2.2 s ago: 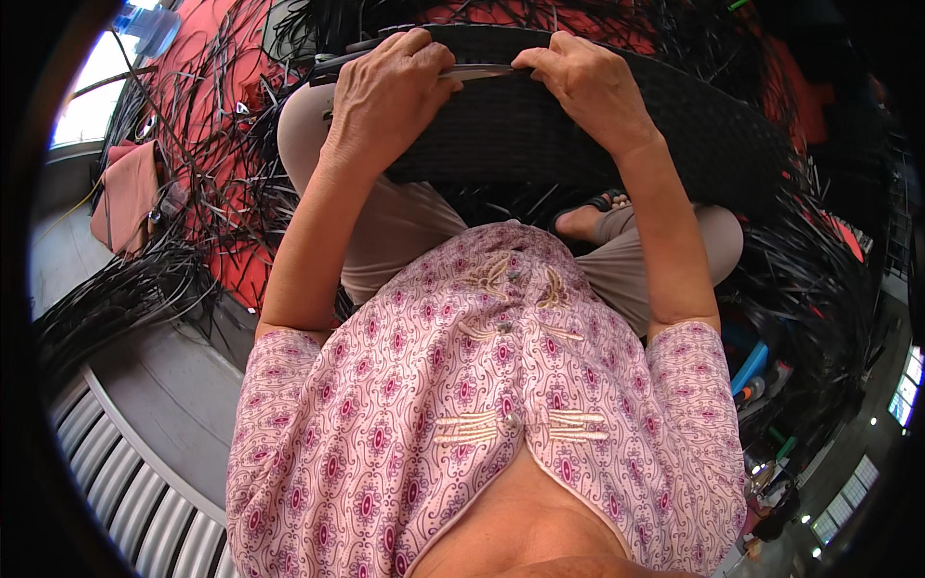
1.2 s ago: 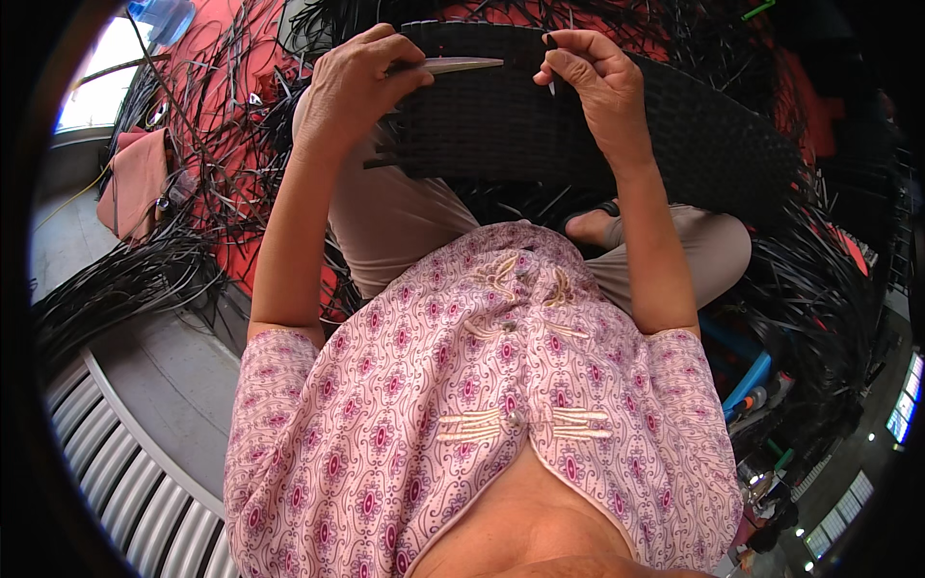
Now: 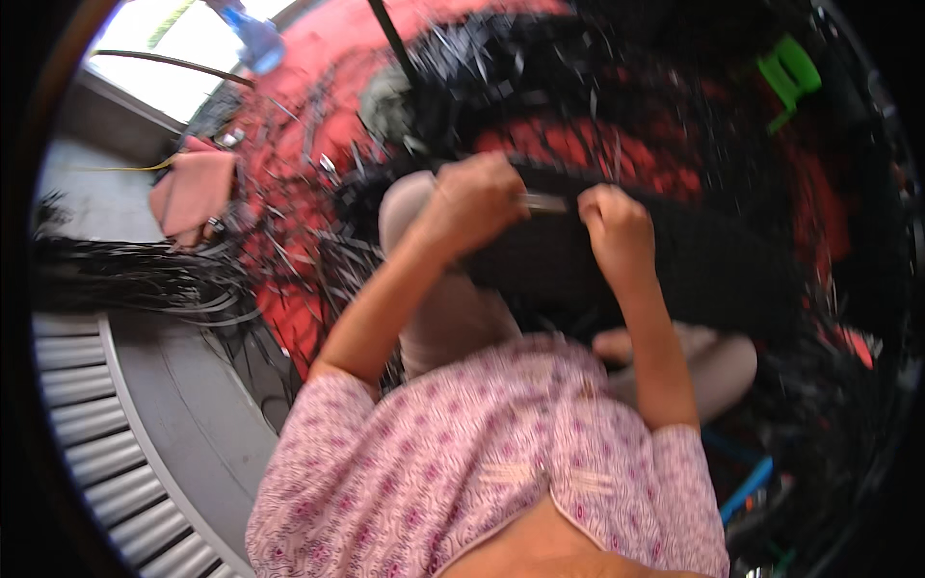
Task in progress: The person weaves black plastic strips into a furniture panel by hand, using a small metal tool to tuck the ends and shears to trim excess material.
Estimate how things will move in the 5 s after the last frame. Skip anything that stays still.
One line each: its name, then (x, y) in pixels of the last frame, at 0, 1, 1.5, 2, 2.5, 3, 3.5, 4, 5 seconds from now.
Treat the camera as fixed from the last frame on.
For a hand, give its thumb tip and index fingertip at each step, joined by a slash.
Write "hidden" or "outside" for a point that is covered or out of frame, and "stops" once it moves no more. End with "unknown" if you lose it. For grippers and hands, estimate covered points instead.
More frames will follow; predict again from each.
black woven furniture panel: (607, 253) (614, 250) (643, 255) (642, 257) (633, 253) (630, 248) (623, 246) (617, 251) (617, 251)
pointed metal weaving tool: (532, 202) (499, 161) (565, 176) (541, 161) (397, 149) (406, 155) (284, 136) (231, 227) (525, 167)
black plastic weaving strip: (581, 211) (578, 186) (649, 209) (716, 237) (671, 229) (447, 167) (384, 153) (381, 242) (595, 222)
left hand: (529, 201)/(518, 184) (509, 198)/(478, 188) (555, 195)/(534, 189) (538, 190)/(521, 186) (425, 167)/(416, 176) (424, 171)/(416, 180) (321, 160)/(322, 169) (290, 254)/(295, 240) (522, 191)/(518, 183)
right hand: (590, 198)/(591, 198) (582, 194)/(577, 176) (587, 272)/(590, 255) (728, 261)/(728, 254) (673, 240)/(678, 216) (693, 201)/(689, 188) (664, 223)/(665, 214) (442, 235)/(435, 206) (611, 224)/(604, 228)

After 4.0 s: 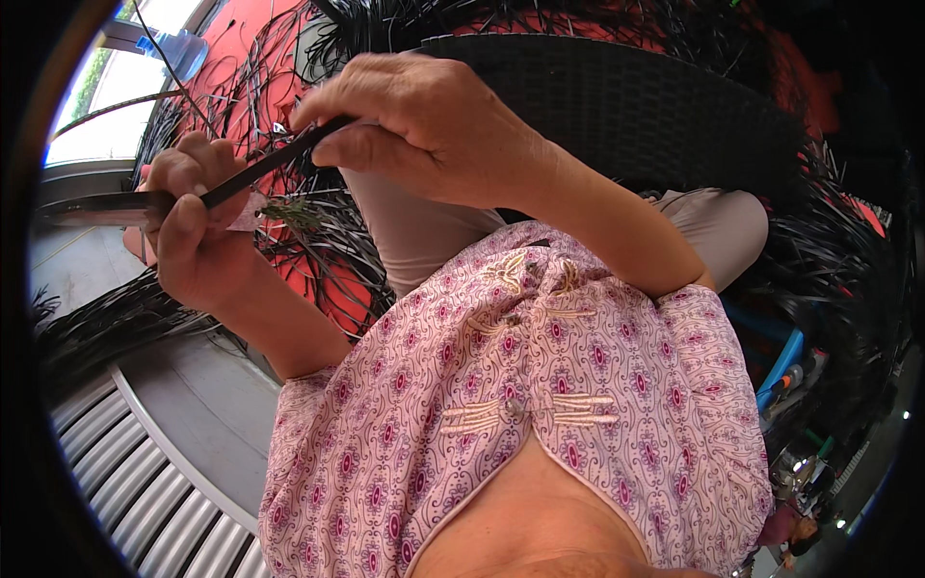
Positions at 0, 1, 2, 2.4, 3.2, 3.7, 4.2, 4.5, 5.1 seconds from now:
black woven furniture panel: (585, 118) (585, 118) (570, 115) (573, 115) (570, 113) (574, 116) (567, 103) (556, 99) (520, 97)
pointed metal weaving tool: (130, 210) (444, 54) (443, 67) (445, 68) (406, 75) (442, 52) (321, 81) (233, 112) (331, 67)
black plastic weaving strip: (267, 163) (539, 89) (493, 74) (492, 73) (463, 80) (467, 75) (390, 71) (327, 83) (474, 46)
left hand: (181, 209)/(194, 198) (447, 78)/(444, 74) (472, 86)/(465, 74) (475, 86)/(464, 73) (450, 88)/(442, 82) (457, 78)/(441, 77) (369, 81)/(359, 74) (280, 96)/(275, 91) (371, 57)/(374, 50)
right hand: (332, 132)/(317, 107) (558, 86)/(552, 93) (514, 72)/(526, 81) (504, 67)/(515, 71) (477, 70)/(490, 70) (476, 68)/(492, 69) (494, 42)/(476, 28) (459, 47)/(443, 27) (491, 29)/(467, 21)

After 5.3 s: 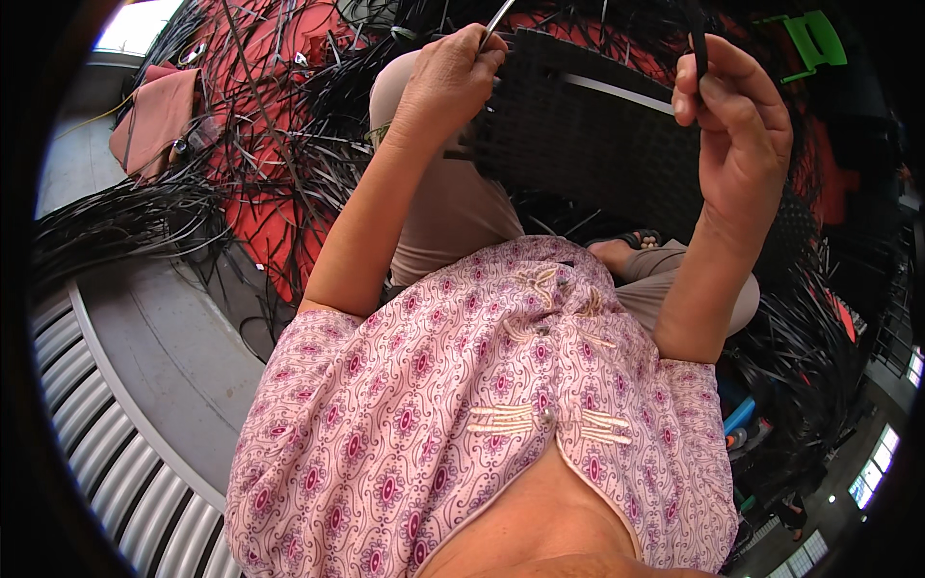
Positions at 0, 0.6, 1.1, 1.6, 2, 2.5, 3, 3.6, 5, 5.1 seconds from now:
black woven furniture panel: (636, 144) (636, 144) (637, 148) (642, 150) (645, 144) (631, 136) (633, 127) (629, 89) (572, 34) (567, 33)
pointed metal weaving tool: (490, 29) (472, 43) (473, 41) (441, 39) (298, 42) (286, 57) (351, 8) outside outside outside
black plastic weaving strip: (650, 98) (542, 69) (533, 70) (545, 70) (401, 49) (386, 53) (417, 29) hidden hidden hidden
left hand: (497, 53)/(495, 49) (501, 66)/(505, 60) (497, 61)/(501, 52) (486, 50)/(479, 37) (345, 45)/(338, 37) (328, 58)/(322, 52) outside (490, 21)/(492, 23) (517, 7)/(518, 10) (518, 8)/(519, 11)
right hand: (719, 79)/(694, 39) (562, 70)/(579, 83) (545, 71)/(562, 89) (538, 95)/(551, 59) (529, 74)/(548, 33) (518, 27)/(520, 30) (526, 21)/(523, 23) outside outside outside

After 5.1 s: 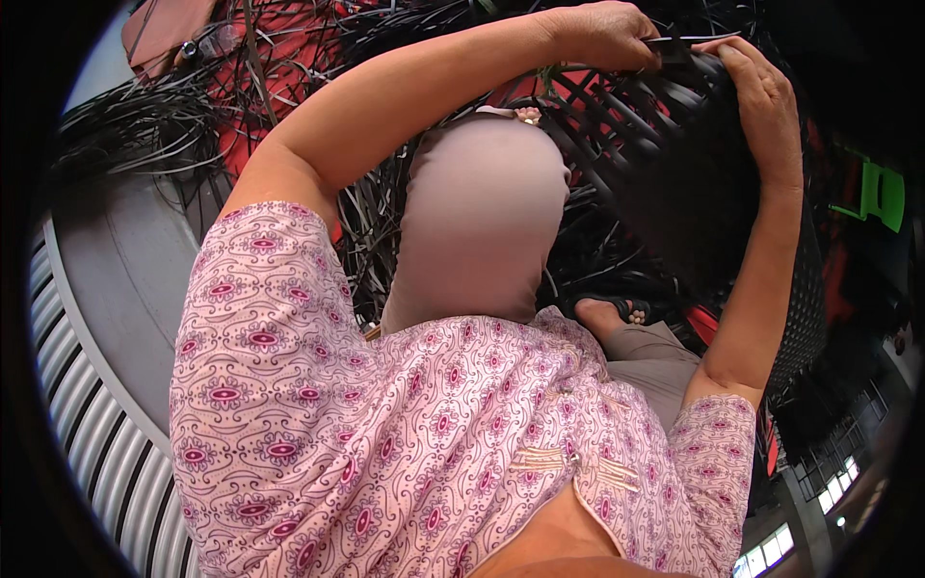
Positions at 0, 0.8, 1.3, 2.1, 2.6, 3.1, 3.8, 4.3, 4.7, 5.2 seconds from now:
black woven furniture panel: (715, 217) (713, 173) (738, 183) (731, 340) (714, 344) (710, 321) (696, 315) (703, 316) (696, 313) (701, 321)
pointed metal weaving tool: (679, 40) (591, 77) (532, 48) (646, 124) (704, 346) (764, 283) (753, 269) (757, 277) (720, 221) (716, 227)
left hand: (652, 73)/(647, 70) (580, 89)/(574, 85) (537, 67)/(534, 71) (682, 170)/(684, 147) (703, 301)/(721, 264) (724, 246)/(738, 241) (713, 254)/(725, 257) (674, 191)/(687, 186) (672, 193)/(685, 187) (688, 211)/(700, 207)
right hand: (731, 67)/(716, 55) (744, 66)/(717, 70) (746, 48)/(722, 50) (719, 212)/(739, 172) (680, 361)/(681, 345) (751, 302)/(764, 291) (755, 290)/(755, 285) (751, 288)/(759, 283) (728, 245)/(734, 230) (718, 252)/(720, 242)

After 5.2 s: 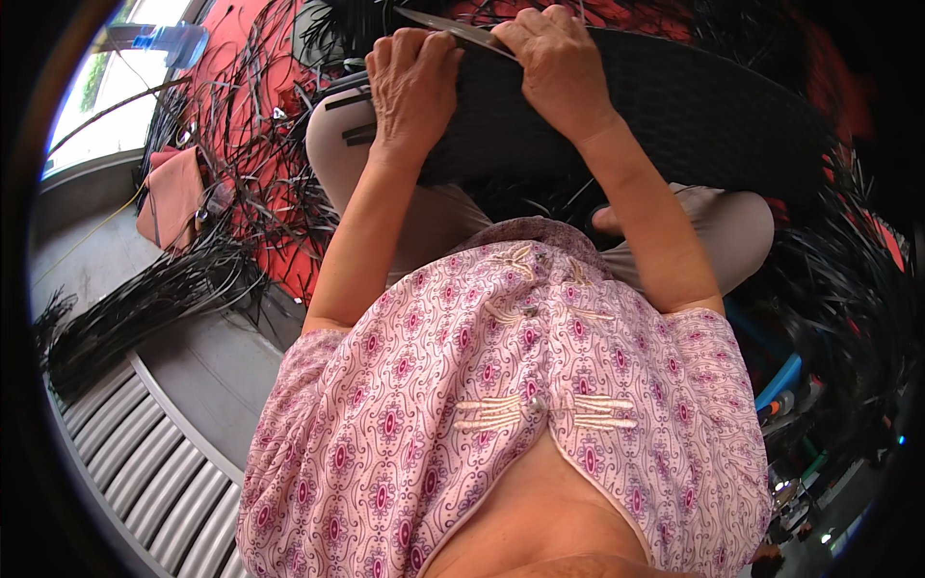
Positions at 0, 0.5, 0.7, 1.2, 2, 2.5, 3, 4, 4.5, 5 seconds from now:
black woven furniture panel: (593, 110) (633, 99) (626, 75) (616, 51) (601, 109) (587, 104) (583, 103) (601, 109) (563, 90) (541, 73)
pointed metal weaving tool: (477, 36) (751, 40) (843, 138) (807, 168) (759, 128) (707, 90) (705, 94) (774, 155) (774, 168) (657, 73)
left hand: (457, 51)/(451, 40) (433, 37)/(411, 13) (429, 12)/outside outside (612, 54)/(625, 41) (624, 44)/(628, 37) (618, 56)/(624, 48) (726, 149)/(735, 134) (730, 162)/(738, 154) (624, 66)/(629, 48)
right hand: (509, 46)/(503, 39) (750, 51)/(752, 32) (824, 139)/(828, 135) (788, 158)/(786, 161) (742, 159)/(753, 144) (714, 116)/(717, 100) (709, 121)/(709, 111) (768, 176)/(773, 164) (769, 183)/(767, 172) (677, 90)/(679, 75)

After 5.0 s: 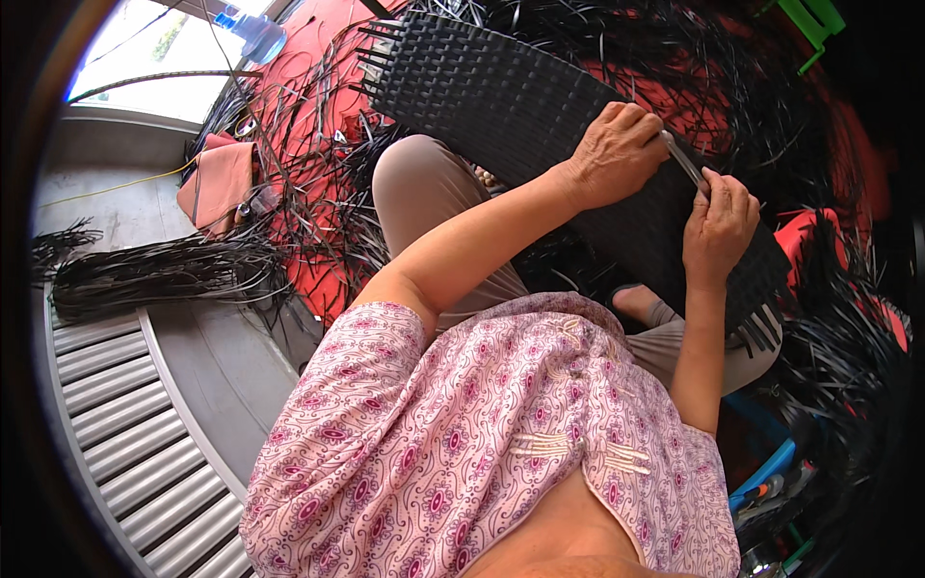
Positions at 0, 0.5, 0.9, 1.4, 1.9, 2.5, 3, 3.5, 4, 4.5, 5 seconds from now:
black woven furniture panel: (593, 159) (573, 139) (590, 144) (586, 153) (587, 146) (589, 148) (569, 142) (560, 129) (552, 133) (586, 150) (591, 150)
pointed metal weaving tool: (691, 171) (689, 146) (682, 145) (679, 156) (600, 100) (592, 98) (591, 117) (550, 103) (549, 105) (573, 151) (564, 184)
left hand: (664, 162)/(671, 146) (669, 155)/(669, 144) (666, 150)/(671, 139) (654, 158)/(666, 148) (594, 110)/(605, 87) (588, 117)/(604, 99) (584, 134)/(600, 110) (514, 82)/(529, 52) (508, 90)/(522, 63) (526, 126)/(545, 85) (501, 188)/(529, 139)
right hand: (707, 187)/(710, 174) (694, 159)/(697, 155) (690, 164)/(691, 163) (684, 171)/(688, 169) (615, 120)/(620, 102) (610, 115)/(612, 108) (610, 129)/(610, 115) (578, 110)/(574, 82) (570, 108)/(567, 84) (600, 159)/(596, 132) (591, 192)/(590, 170)

